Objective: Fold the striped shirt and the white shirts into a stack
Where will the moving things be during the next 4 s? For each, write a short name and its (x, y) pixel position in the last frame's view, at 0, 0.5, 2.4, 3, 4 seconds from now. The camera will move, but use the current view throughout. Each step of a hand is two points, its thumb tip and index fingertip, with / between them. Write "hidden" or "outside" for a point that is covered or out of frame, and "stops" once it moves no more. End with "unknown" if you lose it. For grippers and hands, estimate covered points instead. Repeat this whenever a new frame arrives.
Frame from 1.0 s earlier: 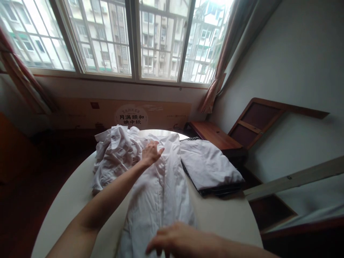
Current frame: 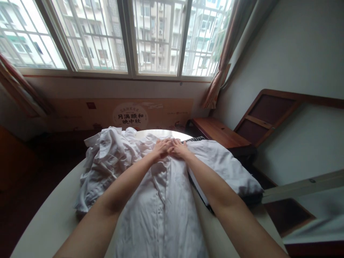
white button-up shirt: (160, 197) (159, 206) outside (171, 204) (165, 206)
left hand: (174, 149)/(174, 141) (155, 156)/(153, 145) unknown
right hand: (168, 151)/(170, 142) (158, 171)/(159, 155) unknown

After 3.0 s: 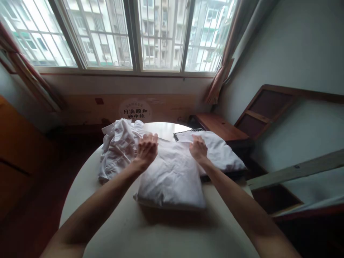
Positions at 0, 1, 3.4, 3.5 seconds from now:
white button-up shirt: (172, 174) (168, 178) (211, 151) (213, 151)
left hand: (157, 144)/(157, 137) (163, 152)/(159, 144) (192, 146)/(183, 136) (195, 140)/(190, 129)
right hand: (189, 143)/(190, 136) (165, 160)/(172, 149) (226, 148)/(229, 142) (219, 140)/(223, 132)

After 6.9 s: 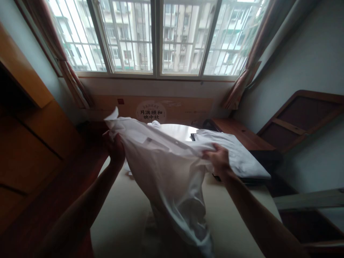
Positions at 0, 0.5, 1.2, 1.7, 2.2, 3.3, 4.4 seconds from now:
white shirt with chest pocket: (167, 172) (176, 169) (175, 170) (170, 179) (188, 168) (183, 158) (182, 152)
left hand: (119, 134)/(114, 132) (146, 138)/(142, 130) (171, 198)/(178, 190) (163, 151)/(160, 150) (166, 176)/(168, 161) (162, 145)/(160, 146) (134, 135)/(135, 133)
right hand: (204, 151)/(203, 145) (212, 146)/(220, 139) (203, 148)/(200, 141) (186, 189)/(180, 170) unknown

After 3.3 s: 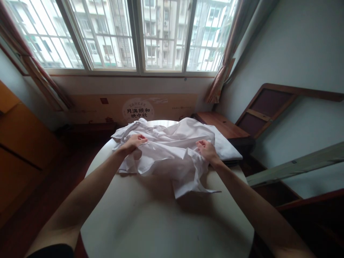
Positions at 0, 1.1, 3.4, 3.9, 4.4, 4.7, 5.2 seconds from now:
white shirt with chest pocket: (169, 150) (168, 144) (166, 160) (165, 157) (163, 161) (160, 164) (156, 158)
left hand: (149, 140)/(146, 141) (119, 132)/(119, 131) (144, 145)/(141, 134) (144, 192)/(152, 185) (145, 191)/(153, 177) (154, 157)/(153, 148) (176, 166)/(178, 165)
right hand: (196, 142)/(196, 144) (220, 139)/(217, 140) (206, 137)/(208, 134) (217, 144)/(220, 141) (215, 135)/(221, 124) (193, 176)/(179, 172) (211, 178)/(204, 177)

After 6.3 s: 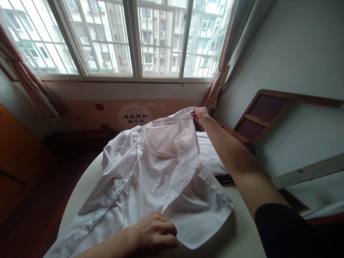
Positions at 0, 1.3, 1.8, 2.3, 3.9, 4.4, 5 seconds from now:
white shirt with chest pocket: (156, 176) (158, 190) (161, 200) (154, 190) (147, 193) (147, 190) (159, 186)
left hand: (175, 243)/(177, 247) (153, 239)/(160, 241) (153, 183)/(151, 171) (124, 138)/(124, 138) unknown
right hand: (193, 104)/(189, 112) (242, 223)/(237, 228) (204, 174)/(197, 160) unknown

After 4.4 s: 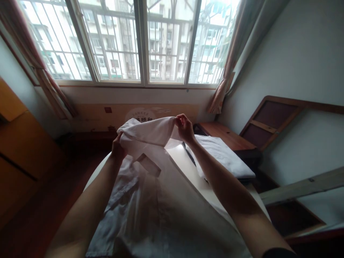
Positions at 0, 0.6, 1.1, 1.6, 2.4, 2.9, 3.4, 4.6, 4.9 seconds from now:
white shirt with chest pocket: (156, 186) (165, 186) (163, 185) (160, 188) (167, 187) (165, 178) (169, 171) (169, 179) (172, 185)
right hand: (175, 119)/(175, 122) (207, 143)/(205, 136) (178, 238)/(163, 208) (181, 243)/(166, 210) (178, 242)/(177, 244) unknown

